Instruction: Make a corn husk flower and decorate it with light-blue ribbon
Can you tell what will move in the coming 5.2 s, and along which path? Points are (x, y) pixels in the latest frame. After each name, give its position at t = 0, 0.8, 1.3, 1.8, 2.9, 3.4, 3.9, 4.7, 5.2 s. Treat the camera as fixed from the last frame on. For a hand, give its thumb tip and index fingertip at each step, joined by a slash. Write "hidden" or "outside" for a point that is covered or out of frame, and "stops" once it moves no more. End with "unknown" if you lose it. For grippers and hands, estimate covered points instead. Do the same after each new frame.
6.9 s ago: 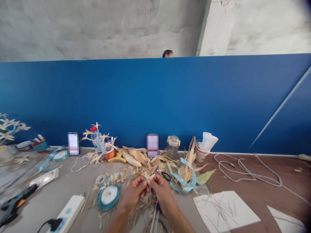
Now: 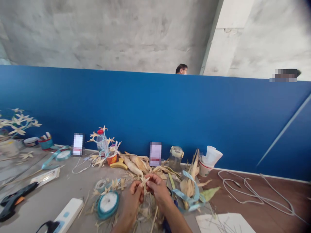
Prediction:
small corn husk flower: (144, 181) (145, 182) (146, 183) (147, 183) (141, 182) (146, 186) (148, 185) (153, 189) (150, 190)
right hand: (146, 182)/(146, 177) (145, 184)/(147, 186) (146, 183)/(149, 189) (147, 183)/(150, 190) (152, 181)/(150, 192) (148, 188)/(148, 187) (151, 189)/(151, 190) (156, 185)/(156, 190) (162, 178)/(162, 187)

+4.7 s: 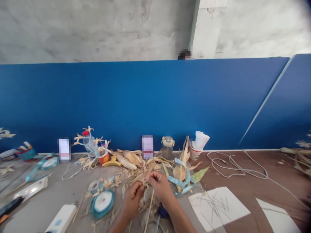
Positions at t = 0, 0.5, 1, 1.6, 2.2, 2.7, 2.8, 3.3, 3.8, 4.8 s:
small corn husk flower: (145, 182) (143, 184) (133, 177) (135, 184) (137, 190) (139, 190) (138, 189) (134, 184) (138, 185) (139, 189)
black-handled scissors: (151, 181) (151, 181) (151, 181) (151, 181) (151, 181) (151, 181) (151, 181) (151, 181) (145, 179) (165, 178)
left hand: (145, 186)/(144, 194) (142, 185)/(141, 193) (135, 179)/(133, 185) (135, 187)/(133, 191) (136, 193)/(134, 196) (138, 194)/(137, 197) (138, 193)/(136, 197) (134, 187)/(135, 191) (137, 186)/(136, 193) (138, 190)/(136, 196)
right hand: (148, 178)/(148, 182) (153, 170)/(153, 179) (151, 176)/(150, 178) (136, 179)/(136, 180) (137, 182)/(141, 184) (141, 171)/(143, 185) (147, 167)/(145, 182) (156, 174)/(154, 180) (148, 179)/(152, 173) (168, 172)/(165, 165)

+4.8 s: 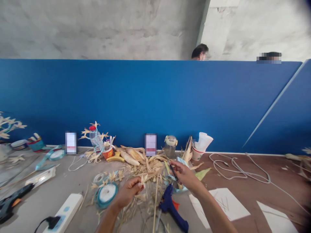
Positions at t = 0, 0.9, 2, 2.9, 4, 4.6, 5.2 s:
small corn husk flower: (142, 183) (140, 183) (144, 188) (145, 192) (146, 191) (146, 192) (146, 194)
black-handled scissors: (173, 171) (170, 194) (175, 203) (175, 204) (173, 204) stops
left hand: (142, 183)/(139, 190) (140, 182)/(139, 191) (144, 185)/(140, 194) (145, 192)/(143, 200) (144, 190)/(141, 198) (145, 192)/(141, 199) (146, 193)/(142, 201)
right hand: (171, 169)/(168, 163) (172, 203)/(162, 198) (177, 207)/(172, 212) (184, 210)/(184, 218) (185, 216)/(175, 218) (177, 212)/(171, 216) (180, 215)/(172, 217)

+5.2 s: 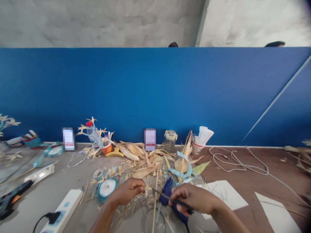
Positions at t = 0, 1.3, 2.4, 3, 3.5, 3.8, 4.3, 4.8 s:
small corn husk flower: (146, 189) (136, 176) (135, 178) (140, 177) (140, 176) (140, 176) (140, 173) (139, 177)
black-handled scissors: (171, 199) (156, 178) (160, 169) (158, 170) (160, 169) (161, 169) (164, 170) (164, 172)
left hand: (146, 188)/(143, 196) (137, 176)/(136, 185) (135, 181)/(135, 182) (142, 176)/(137, 180) (140, 175)/(139, 179) (141, 175)/(138, 180) (140, 172)/(139, 179) (141, 175)/(138, 182)
right hand: (180, 208)/(172, 210) (154, 181)/(148, 177) (164, 176)/(160, 172) (159, 173)/(154, 166) (162, 174)/(159, 168) (162, 173)/(161, 171) (164, 174)/(163, 172) (165, 169)/(163, 167)

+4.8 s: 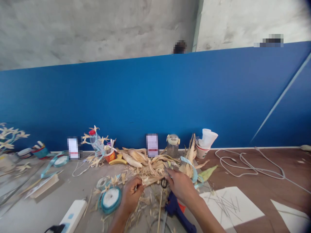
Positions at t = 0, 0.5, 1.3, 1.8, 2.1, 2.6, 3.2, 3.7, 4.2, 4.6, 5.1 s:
small corn husk flower: (142, 186) (144, 185) (143, 185) (144, 184) (134, 174) (139, 174) (145, 170) (141, 174) (147, 173) (141, 173) (136, 173)
black-handled scissors: (168, 180) (175, 181) stops
left hand: (144, 184)/(141, 191) (145, 183)/(141, 190) (144, 184)/(142, 190) (145, 184)/(140, 190) (137, 173)/(135, 181) (139, 171)/(139, 175) (146, 168)/(144, 169) (141, 173)/(141, 173) (147, 173)/(147, 174) (142, 173)/(141, 173) (137, 175)/(137, 172)
right hand: (168, 177)/(166, 175) (152, 191)/(145, 186) (152, 192)/(143, 187) (152, 192)/(147, 176) (146, 197)/(142, 193) (137, 202)/(137, 199) (142, 196)/(144, 194) (146, 188)/(148, 189) (145, 190)/(148, 190) (149, 180)/(152, 186) (157, 176)/(155, 179)

